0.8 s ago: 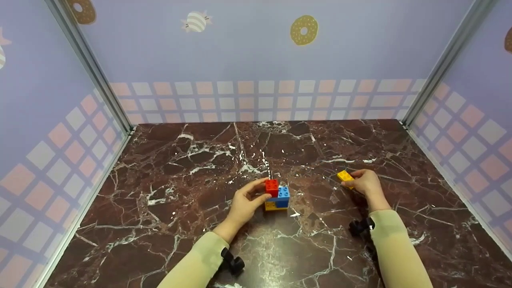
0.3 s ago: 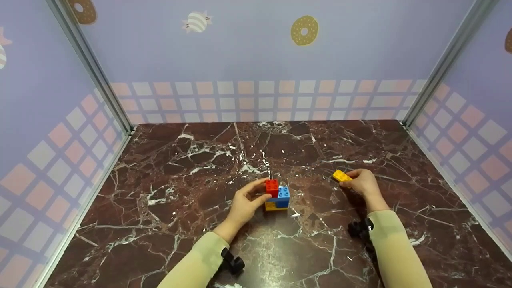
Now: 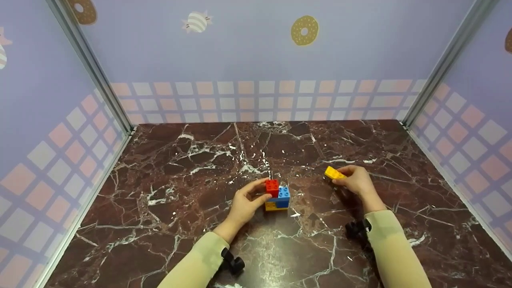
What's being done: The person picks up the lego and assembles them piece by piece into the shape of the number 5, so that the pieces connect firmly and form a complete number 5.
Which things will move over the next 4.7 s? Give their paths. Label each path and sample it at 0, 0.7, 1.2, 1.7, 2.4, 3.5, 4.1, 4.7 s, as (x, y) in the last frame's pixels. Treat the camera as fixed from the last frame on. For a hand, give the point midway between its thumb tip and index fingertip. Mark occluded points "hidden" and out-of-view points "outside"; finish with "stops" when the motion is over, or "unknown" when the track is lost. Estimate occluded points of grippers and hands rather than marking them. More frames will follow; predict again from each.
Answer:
flat yellow lego plate: (335, 174) (317, 171) (308, 171) (297, 174) (284, 183) (281, 186) stops
right hand: (333, 173) (316, 167) (308, 167) (299, 170) (285, 179) (282, 182) stops

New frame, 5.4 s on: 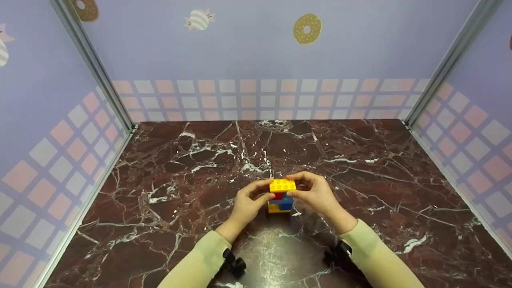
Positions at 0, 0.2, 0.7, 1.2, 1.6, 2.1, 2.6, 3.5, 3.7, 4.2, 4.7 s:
flat yellow lego plate: (282, 186) (282, 186) (283, 185) (282, 183) (279, 178) (278, 173) (278, 169) (275, 171) stops
red, blue and yellow lego stack: (281, 201) (281, 201) (281, 201) (280, 200) (279, 199) (279, 196) (279, 192) stops

